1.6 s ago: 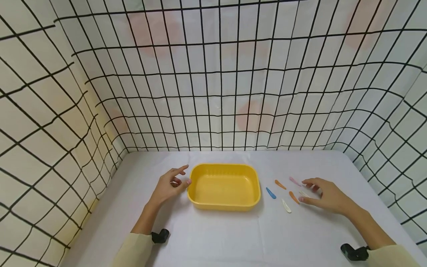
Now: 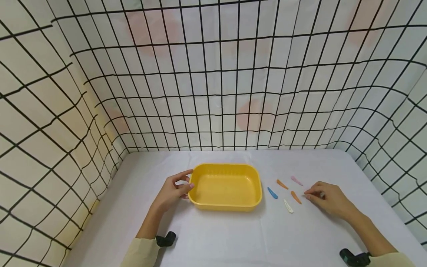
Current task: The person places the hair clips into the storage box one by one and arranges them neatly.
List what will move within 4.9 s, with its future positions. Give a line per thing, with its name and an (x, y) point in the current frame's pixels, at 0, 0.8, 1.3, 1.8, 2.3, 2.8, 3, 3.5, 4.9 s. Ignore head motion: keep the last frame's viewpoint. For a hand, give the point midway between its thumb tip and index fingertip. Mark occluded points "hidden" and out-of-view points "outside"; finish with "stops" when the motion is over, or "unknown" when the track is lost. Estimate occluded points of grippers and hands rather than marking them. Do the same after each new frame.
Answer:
white hair clip: (306, 196) (293, 181) (267, 175) (240, 177) (225, 179) (212, 185) (208, 187) (202, 192) (201, 191)
right hand: (308, 195) (295, 183) (270, 176) (243, 177) (228, 179) (215, 184) (211, 186) (206, 190) (223, 181)

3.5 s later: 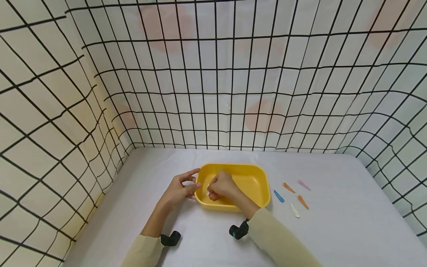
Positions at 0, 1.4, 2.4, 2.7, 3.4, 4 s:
right hand: (211, 189) (230, 181) (279, 173) (290, 177) (306, 187) (307, 183)

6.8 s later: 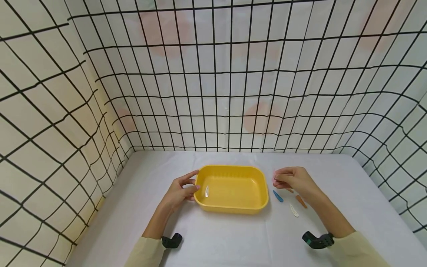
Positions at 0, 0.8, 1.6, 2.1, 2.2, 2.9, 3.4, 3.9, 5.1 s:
pink hair clip: (275, 178) (252, 178) (232, 182) (219, 190) (217, 191) (213, 192) stops
right hand: (277, 174) (253, 176) (233, 180) (220, 188) (218, 189) (215, 191) (217, 190) (230, 184) (278, 178)

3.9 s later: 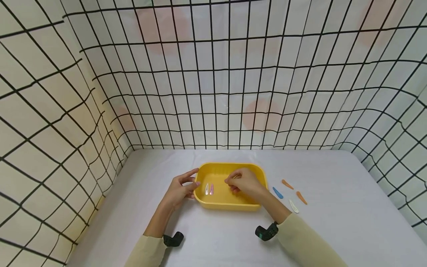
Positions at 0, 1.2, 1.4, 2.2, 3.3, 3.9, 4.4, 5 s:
orange hair clip: (302, 197) (302, 197) (302, 197) (301, 197) (301, 197) (302, 196) (302, 193) (292, 189)
right hand: (229, 181) (278, 175) (283, 178) (301, 195) (300, 197) (304, 195) (304, 189) (293, 185)

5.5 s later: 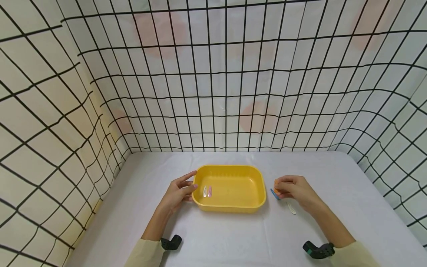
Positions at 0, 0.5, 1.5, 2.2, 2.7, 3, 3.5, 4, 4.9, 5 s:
orange hair clip: (276, 186) (265, 184) (231, 187) (218, 190) stops
right hand: (277, 183) (267, 180) (232, 184) (220, 189) (219, 190) (219, 191) (222, 188) (233, 183) (265, 178) (270, 179)

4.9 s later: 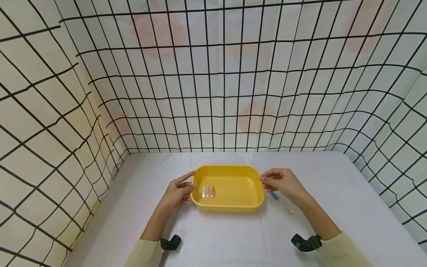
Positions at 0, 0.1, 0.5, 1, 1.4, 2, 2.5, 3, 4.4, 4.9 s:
orange hair clip: (282, 185) (282, 185) (282, 185) (282, 185) (282, 186) (280, 185) (280, 184) (282, 183) (279, 180) (273, 177)
right hand: (263, 178) (268, 179) (280, 182) (287, 187) (287, 184) (283, 186) (282, 186) (284, 185) (282, 177) (274, 174)

